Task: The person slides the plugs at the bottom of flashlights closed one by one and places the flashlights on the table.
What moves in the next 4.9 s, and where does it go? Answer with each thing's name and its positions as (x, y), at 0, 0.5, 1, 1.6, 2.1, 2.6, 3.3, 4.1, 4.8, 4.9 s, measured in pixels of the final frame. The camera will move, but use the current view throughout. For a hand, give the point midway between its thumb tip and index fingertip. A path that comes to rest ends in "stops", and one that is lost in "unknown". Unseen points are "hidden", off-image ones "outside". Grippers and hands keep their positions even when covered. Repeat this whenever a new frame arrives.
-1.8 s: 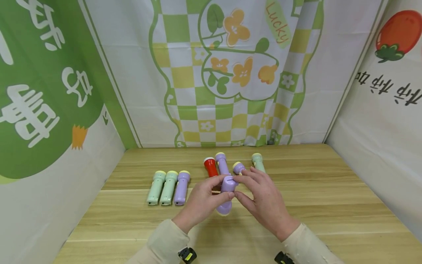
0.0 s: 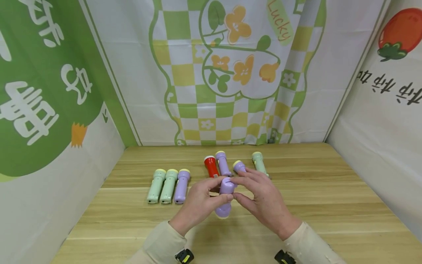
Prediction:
purple flashlight: (225, 197) (225, 198) (225, 199) (225, 200) (225, 201) (225, 201) (226, 195) (212, 186) (204, 185) (204, 186)
left hand: (227, 186) (227, 187) (227, 188) (227, 189) (226, 191) (226, 192) (225, 190) (212, 183) (199, 184) (199, 186)
right hand: (226, 187) (226, 187) (227, 188) (225, 190) (224, 190) (224, 190) (221, 191) (230, 179) stops

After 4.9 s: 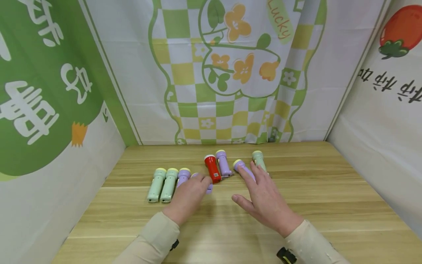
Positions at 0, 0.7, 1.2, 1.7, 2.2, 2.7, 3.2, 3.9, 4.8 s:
purple flashlight: (204, 185) (202, 187) (199, 186) (201, 184) (198, 185) (195, 183) (195, 183) (195, 175) (195, 175)
left hand: (199, 185) (199, 191) (199, 194) (194, 196) (193, 196) (190, 194) (190, 194) (200, 186) (207, 172)

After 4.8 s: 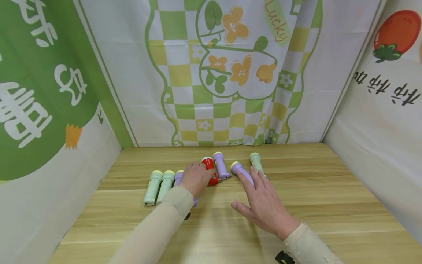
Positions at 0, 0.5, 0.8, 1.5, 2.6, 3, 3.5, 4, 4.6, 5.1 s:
red flashlight: (211, 171) (211, 170) (212, 170) (214, 176) (215, 175) (213, 175) (214, 176) (215, 172) (222, 181) (225, 183)
left hand: (204, 174) (205, 178) (206, 179) (208, 183) (210, 185) (209, 184) (211, 181) (210, 176) (217, 179) (221, 183)

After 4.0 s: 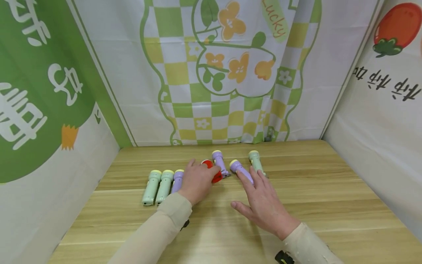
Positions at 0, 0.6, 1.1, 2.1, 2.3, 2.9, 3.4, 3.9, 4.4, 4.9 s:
red flashlight: (213, 172) (219, 180) (223, 183) (228, 196) (228, 197) (227, 197) (226, 199) stops
left hand: (209, 175) (216, 178) (219, 183) (227, 188) (227, 189) (226, 187) (225, 190) (225, 192) stops
right hand: (230, 185) (229, 181) (229, 180) (226, 180) (225, 184) (223, 188) (222, 191) (220, 192) stops

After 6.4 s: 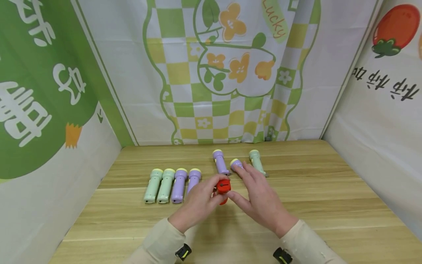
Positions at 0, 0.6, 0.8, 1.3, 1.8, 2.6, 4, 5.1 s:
red flashlight: (223, 191) (222, 188) (222, 188) (217, 187) (213, 187) (209, 183) (207, 182) (206, 182)
left hand: (222, 186) (214, 186) (213, 186) (215, 189) (214, 191) (209, 194) (205, 195) (206, 193)

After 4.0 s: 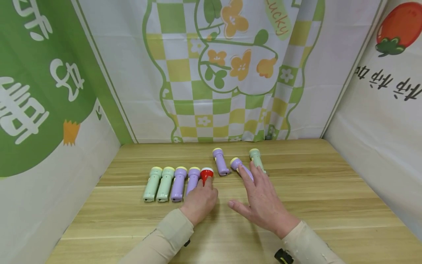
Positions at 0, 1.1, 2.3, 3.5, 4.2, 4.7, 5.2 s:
red flashlight: (206, 181) (206, 180) (202, 173) stops
left hand: (205, 194) (206, 192) (222, 170) stops

